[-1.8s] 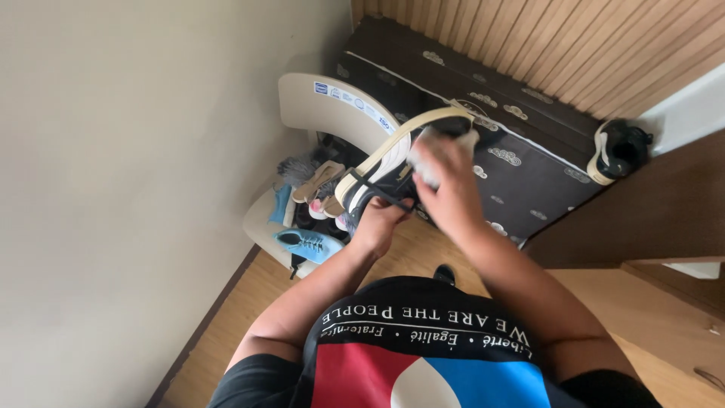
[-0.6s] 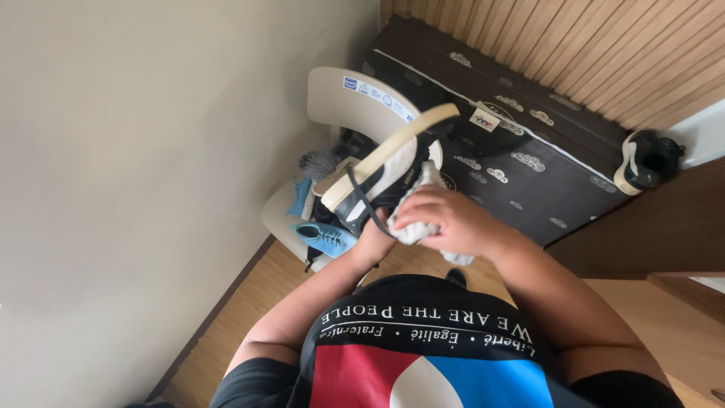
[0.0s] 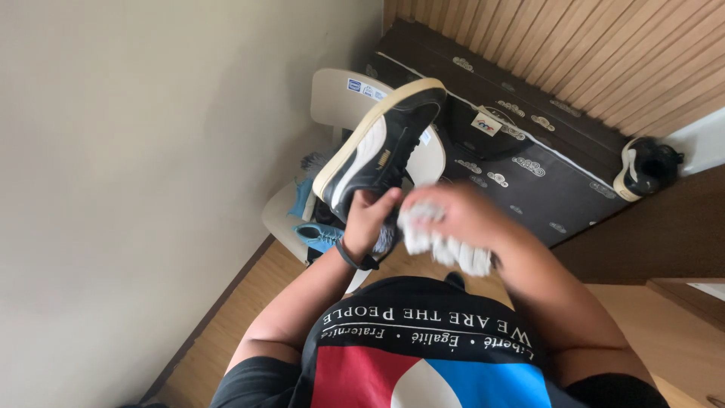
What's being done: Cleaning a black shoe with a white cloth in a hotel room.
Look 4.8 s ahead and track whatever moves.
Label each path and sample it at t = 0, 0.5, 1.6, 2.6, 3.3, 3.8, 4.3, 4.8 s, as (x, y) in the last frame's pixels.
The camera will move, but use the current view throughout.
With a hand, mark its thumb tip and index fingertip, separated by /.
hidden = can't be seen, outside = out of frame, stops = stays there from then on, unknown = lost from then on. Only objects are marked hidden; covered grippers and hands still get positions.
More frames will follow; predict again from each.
black sneaker with cream sole: (382, 148) (393, 167) (437, 220) (378, 214) (330, 230) (323, 237) (319, 235) (312, 212)
white cloth: (436, 236) (427, 171) (469, 224) (433, 207) (361, 169) (349, 179) (340, 192) (346, 229)
left hand: (404, 186)/(401, 179) (404, 205)/(405, 201) (458, 251)/(456, 251) (384, 245)/(384, 260) (356, 247)/(362, 268) (343, 254)/(346, 264) (340, 252)/(341, 262) (297, 242)/(326, 246)
right hand: (418, 228)/(407, 207) (422, 188)/(409, 157) (459, 230)/(452, 216) (421, 200)/(458, 173) (342, 194)/(333, 193) (328, 198)/(342, 180) (328, 213)/(331, 200) (345, 233)/(325, 232)

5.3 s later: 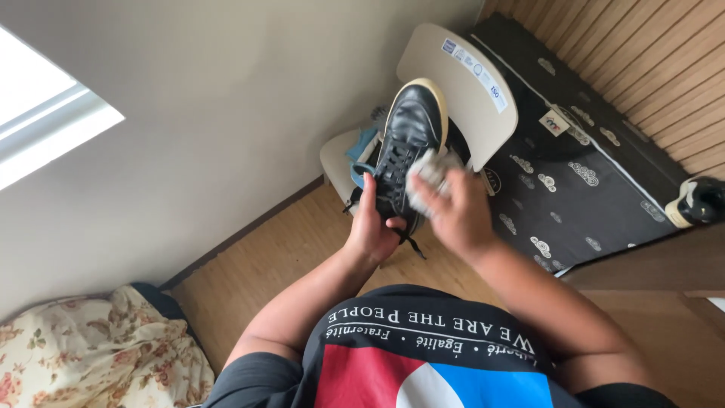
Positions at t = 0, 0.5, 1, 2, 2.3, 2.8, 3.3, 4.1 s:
black sneaker with cream sole: (407, 147) (406, 151) (398, 168) (404, 158) (410, 154) (433, 155) (435, 165) (423, 154)
white cloth: (428, 178) (430, 178) (427, 170) (426, 174) (425, 184) (454, 207) (452, 220) (453, 167)
left hand: (366, 168)/(393, 179) (378, 170)/(396, 180) (416, 205)/(416, 219) (410, 188)/(410, 206) (409, 192)/(411, 206) (418, 190)/(418, 200) (438, 224)/(415, 198) (414, 202)/(410, 226)
right hand: (395, 181)/(415, 176) (421, 184)/(437, 172) (438, 178)/(417, 164) (431, 182)/(410, 170) (425, 192)/(403, 183) (445, 191)/(453, 162) (442, 194)/(452, 168) (437, 189)/(429, 176)

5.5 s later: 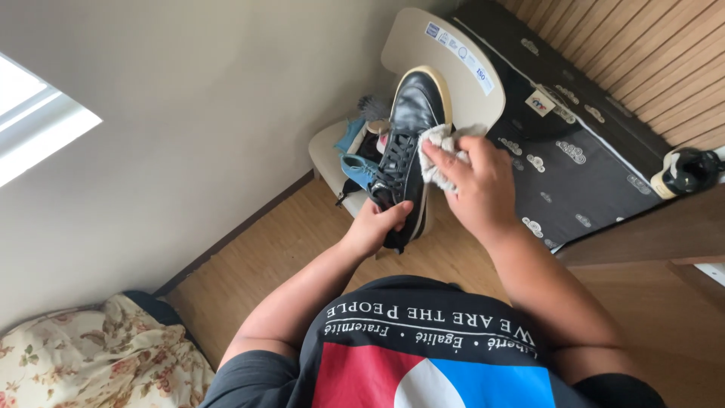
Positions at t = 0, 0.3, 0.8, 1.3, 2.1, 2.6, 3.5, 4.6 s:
black sneaker with cream sole: (408, 152) (407, 149) (409, 155) (407, 159) (413, 162) (402, 146) (371, 132) (361, 152)
white cloth: (439, 153) (429, 173) (439, 159) (434, 165) (442, 172) (421, 201) (424, 213) (440, 189)
left hand: (414, 205)/(404, 222) (413, 209)/(403, 225) (415, 210)/(410, 221) (413, 206)/(407, 225) (410, 215)/(401, 231) (393, 180)/(393, 188) (348, 149)/(368, 159) (401, 227)/(395, 206)
right hand: (436, 163)/(422, 144) (426, 180)/(415, 171) (439, 169)/(420, 147) (439, 179)/(421, 156) (435, 180)/(427, 169) (414, 212)/(395, 199) (415, 219)/(420, 183) (430, 184)/(434, 140)

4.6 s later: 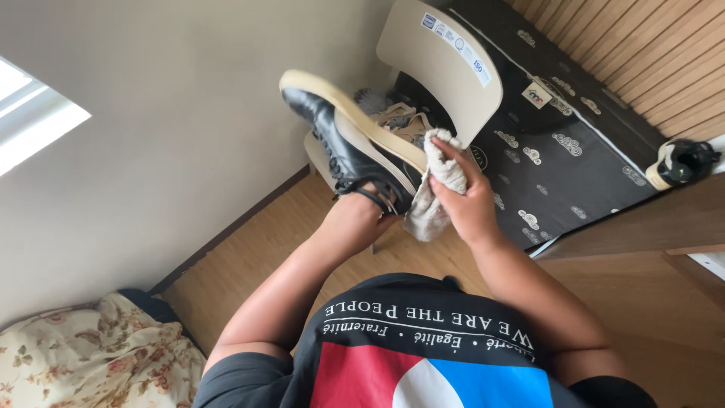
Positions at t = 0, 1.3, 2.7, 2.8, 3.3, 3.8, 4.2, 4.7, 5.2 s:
black sneaker with cream sole: (357, 145) (386, 157) (390, 180) (390, 183) (384, 193) (378, 196) stops
white cloth: (437, 184) (430, 198) (462, 166) (459, 164) (413, 193) (424, 175) (420, 180) (399, 204) (407, 193)
left hand: (398, 222)/(391, 200) (380, 192)/(381, 143) (406, 214)/(398, 212) (403, 215)/(401, 217) (401, 207)/(396, 215) (393, 218)/(390, 228) (380, 205)/(381, 204) (401, 227)/(399, 231) (385, 215)/(383, 221)
right hand: (427, 178)/(432, 133) (427, 209)/(419, 187) (446, 171)/(489, 118) (446, 174)/(482, 122) (414, 191)/(401, 179) (420, 175)/(409, 159) (421, 181)/(412, 165) (401, 209)/(383, 198) (409, 188)/(406, 175)

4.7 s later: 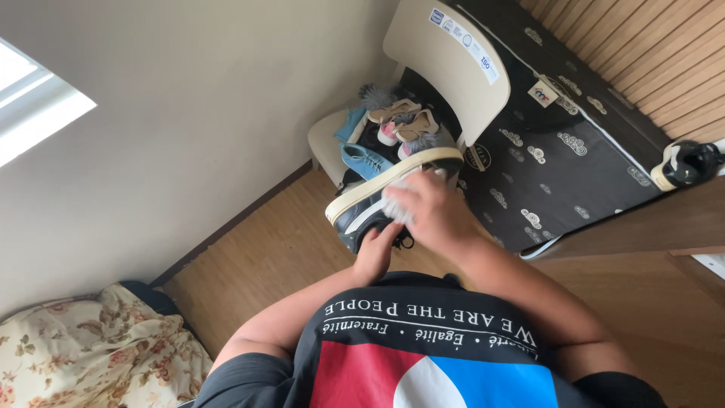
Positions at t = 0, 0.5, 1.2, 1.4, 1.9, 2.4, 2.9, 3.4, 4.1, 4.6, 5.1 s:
black sneaker with cream sole: (383, 197) (383, 196) (391, 191) (391, 192) (397, 186) (404, 183) (398, 191) (423, 189) (533, 218) (635, 188) (694, 157)
white cloth: (402, 199) (410, 189) (403, 216) (445, 184) (456, 184) (448, 163) (422, 183) (457, 199) (572, 232) (674, 216) outside
left hand: (403, 223)/(401, 227) (387, 210)/(385, 217) (383, 204)/(378, 214) (374, 199)/(368, 212) (404, 215)/(392, 219) (407, 216)/(406, 225) (403, 221)/(404, 232) (421, 213)/(413, 236) (527, 231)/(521, 248) (626, 210)/(616, 230) (685, 172)/(681, 184)
right hand: (403, 204)/(386, 193) (411, 183)/(409, 170) (406, 215)/(388, 201) (444, 185)/(435, 170) (451, 171)/(454, 147) (448, 138)/(460, 139) (425, 190)/(415, 167) (459, 214)/(456, 185) (573, 238)/(589, 203) (670, 216)/(678, 184) outside

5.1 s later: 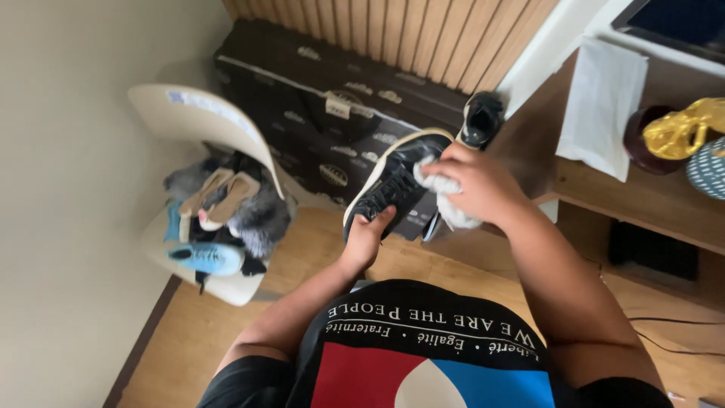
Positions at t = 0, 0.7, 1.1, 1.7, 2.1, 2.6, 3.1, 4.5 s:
black sneaker with cream sole: (395, 185) (388, 127) (390, 120) (387, 106) (392, 84) (383, 83) (392, 89) (395, 93)
white cloth: (444, 190) (422, 120) (418, 95) (419, 102) (403, 116) (397, 122) (414, 88) (420, 94)
left hand: (394, 202)/(397, 212) (397, 142)/(396, 157) (408, 144)/(412, 154) (396, 114)/(403, 141) (363, 110)/(384, 109) (344, 117)/(376, 111) (349, 106)/(380, 103) (386, 95)/(393, 120)
right hand: (451, 191)/(429, 171) (417, 123)/(418, 111) (429, 105)/(412, 79) (428, 111)/(412, 85) (402, 108)/(409, 111) (390, 131)/(399, 120) (414, 91)/(400, 79) (426, 100)/(407, 86)

